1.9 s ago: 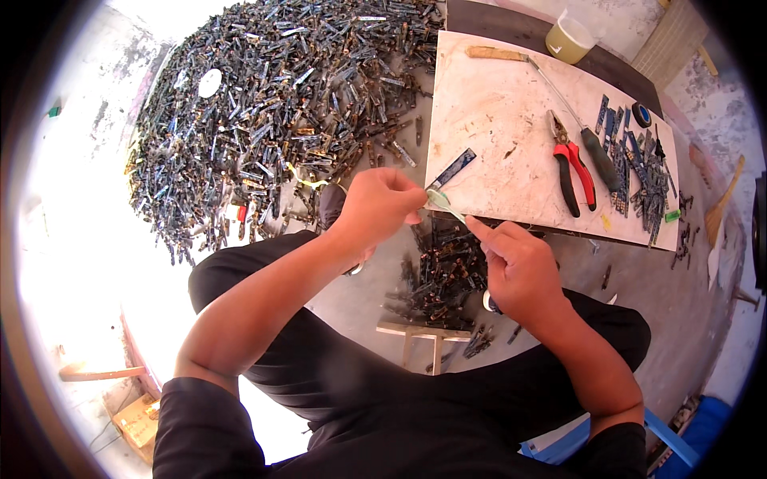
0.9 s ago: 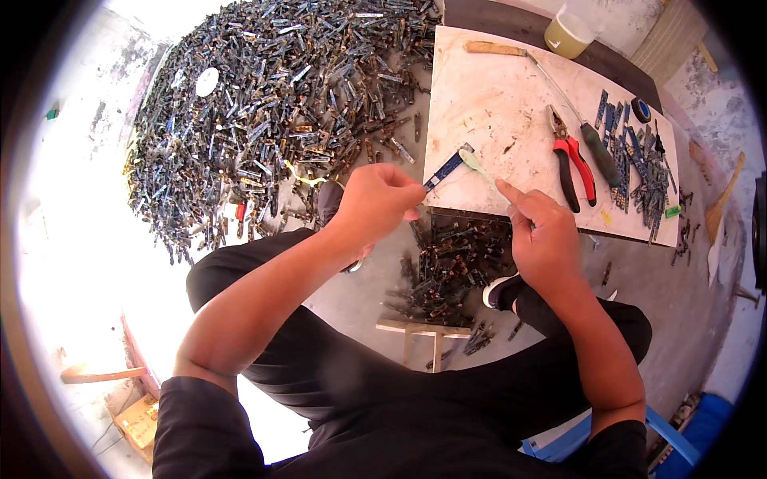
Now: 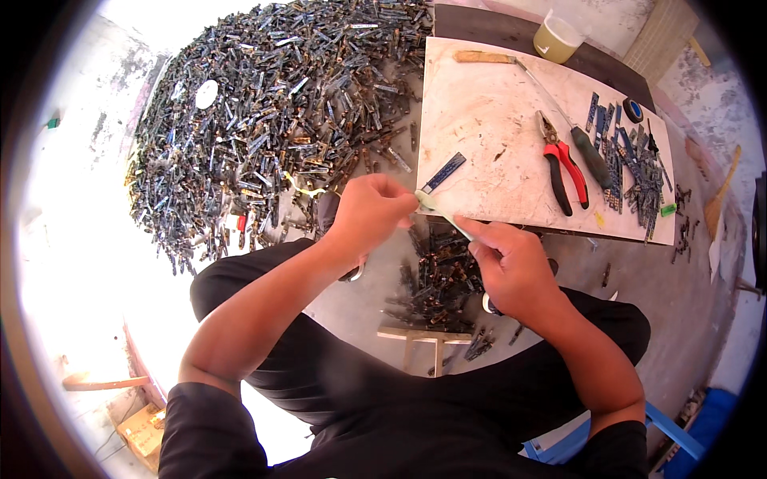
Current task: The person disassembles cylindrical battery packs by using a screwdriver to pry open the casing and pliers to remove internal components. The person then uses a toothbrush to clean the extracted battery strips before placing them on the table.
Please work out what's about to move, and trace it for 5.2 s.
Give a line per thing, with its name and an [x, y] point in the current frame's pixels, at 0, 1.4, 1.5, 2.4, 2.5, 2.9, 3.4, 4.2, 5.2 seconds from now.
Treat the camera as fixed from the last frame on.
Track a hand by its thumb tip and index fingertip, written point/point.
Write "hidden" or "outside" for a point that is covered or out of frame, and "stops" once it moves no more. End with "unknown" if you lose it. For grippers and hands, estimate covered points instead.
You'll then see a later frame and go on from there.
pale green toothbrush: [460, 226] [463, 220] [474, 208] [495, 186] [497, 185] [494, 186] [490, 192] [498, 189] [487, 193]
right hand: [485, 239]/[467, 213] [482, 244]/[461, 218] [496, 228]/[477, 201] [508, 214]/[491, 182] [508, 215]/[492, 183] [502, 219]/[486, 189] [502, 223]/[483, 196] [513, 215]/[495, 184] [502, 223]/[482, 195]

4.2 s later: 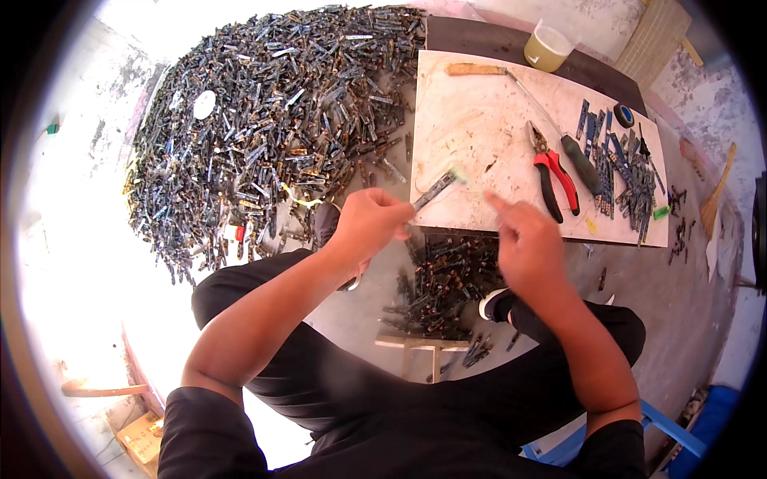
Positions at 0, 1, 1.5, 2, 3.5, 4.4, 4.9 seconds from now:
pale green toothbrush: [490, 199] [480, 203] [493, 192] [486, 199] [460, 224] [489, 195] [488, 195]
right hand: [505, 224]/[488, 194] [495, 232]/[475, 206] [501, 223]/[485, 195] [497, 229]/[482, 200] [481, 246]/[460, 221] [497, 226]/[480, 197] [499, 225]/[482, 197]

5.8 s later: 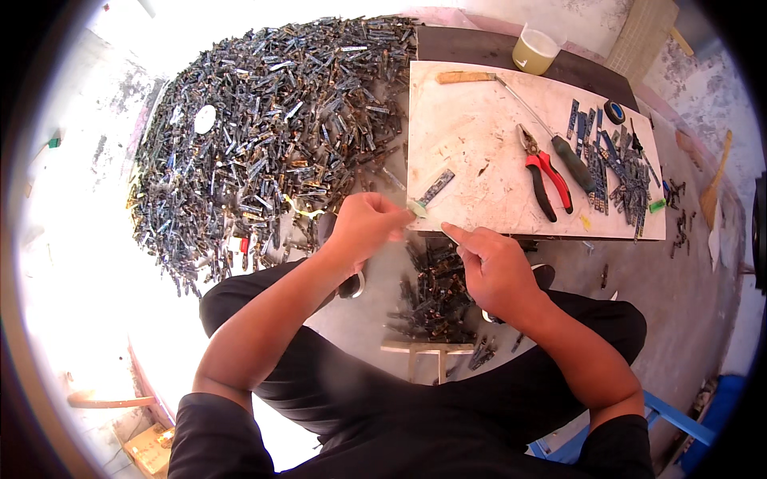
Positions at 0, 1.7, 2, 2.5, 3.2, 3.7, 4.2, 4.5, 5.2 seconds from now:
blue circuit board strip: [434, 189] [436, 134] [471, 75] [537, 28] hidden hidden [538, 33] [545, 28] [510, 3]
pale green toothbrush: [449, 234] [507, 171] [506, 183] stops
left hand: [409, 215]/[396, 221] [406, 161]/[400, 165] [428, 90]/[417, 94] [519, 14]/[515, 12] [509, 29]/[510, 30] [506, 31]/[505, 30] [513, 19]/[518, 8] [512, 5]/outside outside
right hand: [477, 241]/[458, 217] [515, 194]/[503, 157] [465, 225]/[449, 198] [431, 242]/[416, 219] [442, 248]/[435, 242] [440, 246]/[431, 243] [437, 244]/[430, 242] [433, 244]/[426, 242] [429, 247]/[419, 242]

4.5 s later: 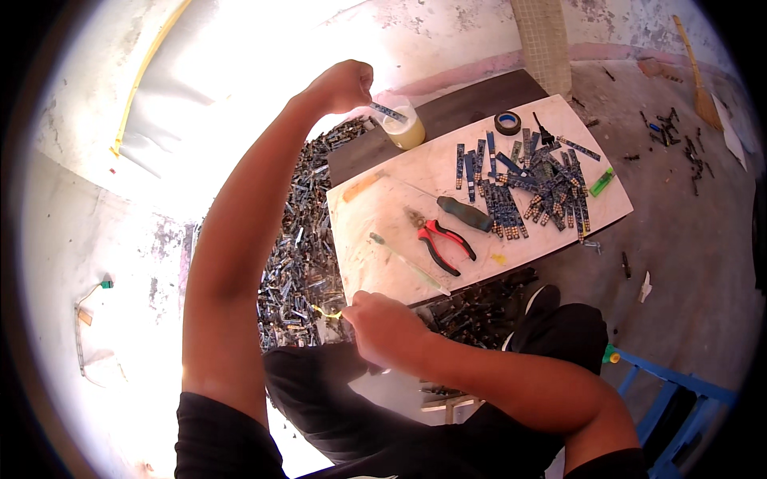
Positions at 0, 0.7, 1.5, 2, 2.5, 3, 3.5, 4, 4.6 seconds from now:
blue circuit board strip: [387, 111] [355, 110] [450, 161] stops
left hand: [366, 103]/[359, 94] [337, 119]/[340, 116] [412, 157]/[406, 162] [310, 243]/[302, 239] [292, 297]/[289, 298] [325, 340]/[323, 339] [344, 329]/[341, 337] [321, 322]/[324, 320] [228, 276]/[237, 254]
right hand: [360, 327]/[358, 326] [359, 329]/[356, 326] [361, 335]/[363, 335] [360, 336]/[367, 336] [375, 362]/[379, 361] [393, 386]/[389, 379] [391, 377]/[381, 368] [385, 377]/[377, 369] [396, 264]/[393, 257]

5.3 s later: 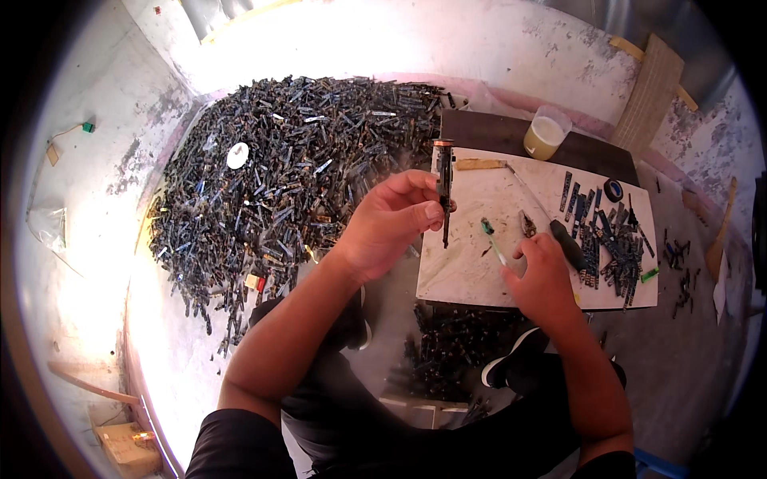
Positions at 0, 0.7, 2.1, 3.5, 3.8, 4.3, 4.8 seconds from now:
red and black pliers: [531, 235] [533, 243] [539, 238] [488, 249] [491, 254] [495, 249] [499, 247]
black battery pack frame with copper end: [445, 189] [455, 189] [458, 211] [448, 206] [452, 210] stops
left hand: [430, 209]/[436, 183] [451, 217]/[445, 185] [445, 218]/[461, 208] [447, 221]/[447, 201] [450, 227]/[451, 203] stops
right hand: [508, 272]/[520, 259] [522, 259]/[528, 250] [539, 249]/[543, 254] [473, 273]/[466, 280] [478, 268]/[463, 273] [486, 263]/[472, 262] [499, 268]/[481, 260]

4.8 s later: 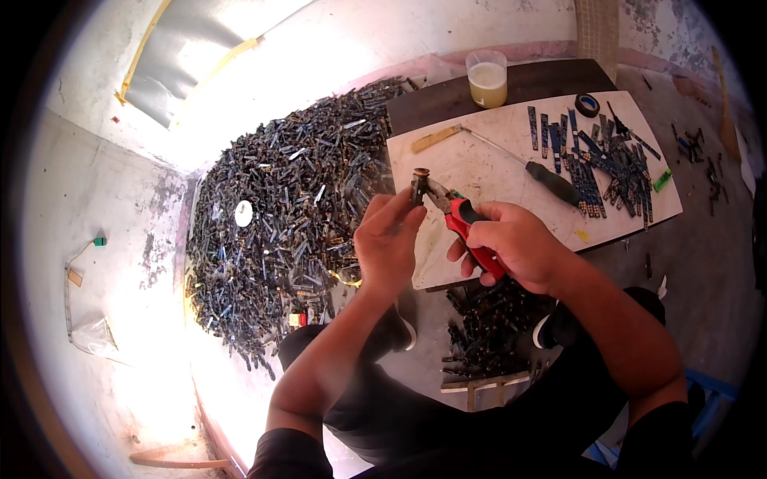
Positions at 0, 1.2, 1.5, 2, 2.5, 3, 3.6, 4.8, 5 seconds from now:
red and black pliers: [461, 217] [453, 221] [458, 217] [441, 272] [443, 266] [468, 202] [470, 210] [455, 236] [457, 221]
black battery pack frame with copper end: [417, 195] [409, 227] [414, 217] [391, 227] [386, 223] [424, 178] [438, 204] [405, 210] [415, 196]
left hand: [419, 211]/[411, 189] [398, 208]/[412, 212] [411, 230]/[405, 200] [394, 224]/[395, 214] [387, 209]/[398, 188] [415, 217]/[408, 212] [447, 235]/[434, 238] [388, 202]/[397, 226] [399, 210]/[419, 231]
right hand: [473, 237]/[457, 235] [467, 246]/[473, 227] [472, 246]/[479, 232] [461, 294]/[456, 276] [455, 300]/[445, 291] [473, 241]/[463, 231] [479, 237]/[480, 239] [454, 277]/[447, 272] [461, 257]/[457, 253]

